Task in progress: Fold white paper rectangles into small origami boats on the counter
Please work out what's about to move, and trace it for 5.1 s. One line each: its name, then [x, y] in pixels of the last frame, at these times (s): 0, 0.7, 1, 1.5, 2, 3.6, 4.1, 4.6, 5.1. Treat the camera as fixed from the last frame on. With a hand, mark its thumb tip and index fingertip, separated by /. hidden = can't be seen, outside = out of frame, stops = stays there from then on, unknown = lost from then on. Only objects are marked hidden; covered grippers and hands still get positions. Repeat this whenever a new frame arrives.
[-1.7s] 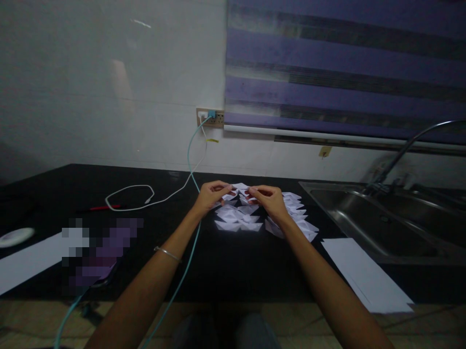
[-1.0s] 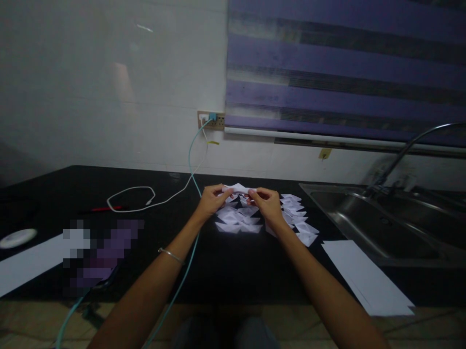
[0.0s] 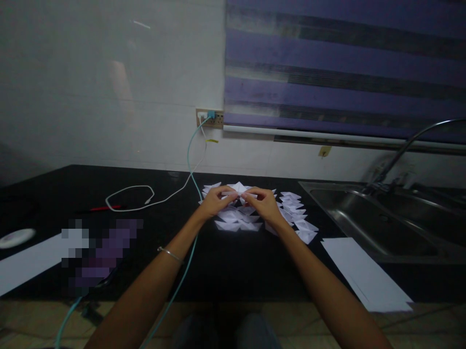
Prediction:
partly folded white origami paper: [240, 189] [237, 188] [236, 188] [236, 189] [237, 188] [230, 193] [232, 188] stops
left hand: [238, 195]/[236, 199] [235, 191]/[232, 195] [236, 191]/[228, 192] [236, 191]/[226, 184] [237, 192]/[230, 181] [222, 179]/[222, 196] [232, 184]/[230, 199] [237, 189]/[233, 202] [234, 185]/[234, 192]
right hand: [242, 195]/[241, 196] [244, 195]/[244, 195] [243, 195]/[248, 190] [244, 195]/[247, 190] [243, 195]/[248, 190] [237, 203]/[240, 199] [239, 199]/[242, 195] [237, 200]/[241, 199] [236, 200]/[239, 199]

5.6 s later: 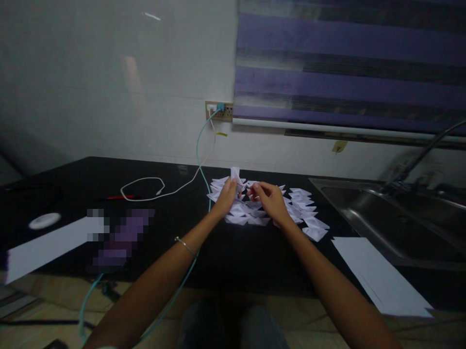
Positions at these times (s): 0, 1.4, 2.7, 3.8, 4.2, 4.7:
partly folded white origami paper: [236, 179] [248, 200] [246, 199] [238, 199] [245, 192] [238, 190]
left hand: [238, 175]/[239, 186] [252, 193]/[253, 201] [246, 189]/[245, 198] [234, 176]/[231, 187] [242, 178]/[238, 192] [237, 172]/[238, 187]
right hand: [254, 184]/[249, 191] [253, 193]/[252, 195] [249, 191]/[248, 192] [241, 201]/[244, 206] [247, 192]/[253, 199] [240, 203]/[239, 201]

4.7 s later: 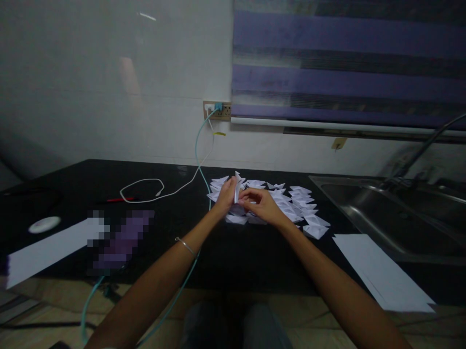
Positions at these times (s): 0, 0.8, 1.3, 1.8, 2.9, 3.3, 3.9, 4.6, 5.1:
partly folded white origami paper: [237, 189] [242, 180] [237, 176] [239, 179] [243, 189] [244, 186] [246, 183] [245, 189] [250, 189]
left hand: [237, 172]/[238, 187] [239, 177]/[240, 186] [236, 173]/[237, 180] [239, 172]/[238, 184] [249, 194]/[247, 195] [249, 194]/[248, 196] [249, 189]/[247, 191] [251, 186]/[242, 190] [248, 184]/[247, 194]
right hand: [240, 203]/[239, 201] [244, 194]/[245, 198] [245, 193]/[245, 191] [248, 194]/[248, 196] [251, 199]/[250, 202] [252, 194]/[257, 203] [250, 194]/[253, 203] [247, 193]/[253, 207] [249, 189]/[253, 201]

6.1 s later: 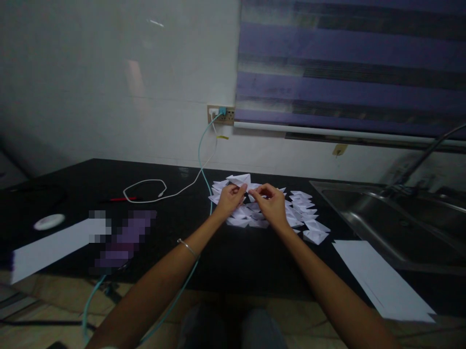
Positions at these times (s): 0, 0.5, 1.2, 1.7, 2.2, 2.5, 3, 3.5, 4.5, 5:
partly folded white origami paper: [242, 181] [242, 182] [244, 189] [249, 190] [249, 193] [250, 193] [248, 194] [250, 193] [251, 199] [254, 195]
left hand: [249, 184]/[243, 195] [247, 182]/[242, 196] [245, 184]/[240, 200] [251, 193]/[245, 198] [252, 193]/[251, 188] [251, 193]/[252, 188] [245, 193]/[249, 185] [242, 195]/[250, 187] [251, 192]/[248, 204] [255, 197]/[246, 209]
right hand: [251, 190]/[255, 193] [246, 195]/[246, 199] [244, 201]/[255, 209] [245, 202]/[248, 213] [248, 197]/[250, 211] [248, 199]/[250, 210] [251, 198]/[256, 209] [259, 195]/[254, 198] [250, 197]/[256, 202] [257, 187]/[255, 193]

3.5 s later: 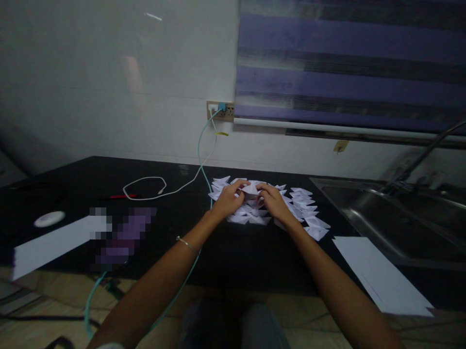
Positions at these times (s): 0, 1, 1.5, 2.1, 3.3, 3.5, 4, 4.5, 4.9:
left hand: [242, 192]/[250, 184] [251, 189]/[248, 200] [255, 194]/[246, 205] [254, 193]/[245, 204] [248, 187]/[245, 186] [248, 189]/[246, 184] [247, 191]/[243, 191] [248, 188]/[243, 191] [247, 190]/[243, 177]
right hand: [260, 192]/[254, 195] [250, 193]/[256, 198] [257, 184]/[255, 189] [254, 187]/[254, 188] [256, 191]/[255, 185] [259, 189]/[257, 186] [257, 190]/[256, 189] [256, 190]/[257, 191] [256, 191]/[261, 181]

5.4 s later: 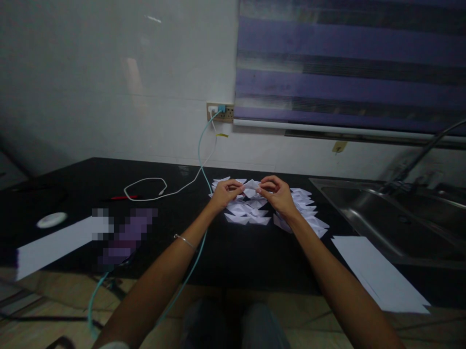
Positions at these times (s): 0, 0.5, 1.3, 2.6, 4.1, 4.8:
left hand: [246, 188]/[244, 190] [249, 191]/[246, 193] [249, 189]/[250, 196] [247, 185]/[238, 199] [247, 182]/[243, 184] [246, 184]/[245, 181]
right hand: [256, 190]/[261, 183] [255, 190]/[256, 187] [251, 196]/[250, 191] [249, 193]/[249, 198] [257, 183]/[256, 175] [254, 185]/[251, 182]

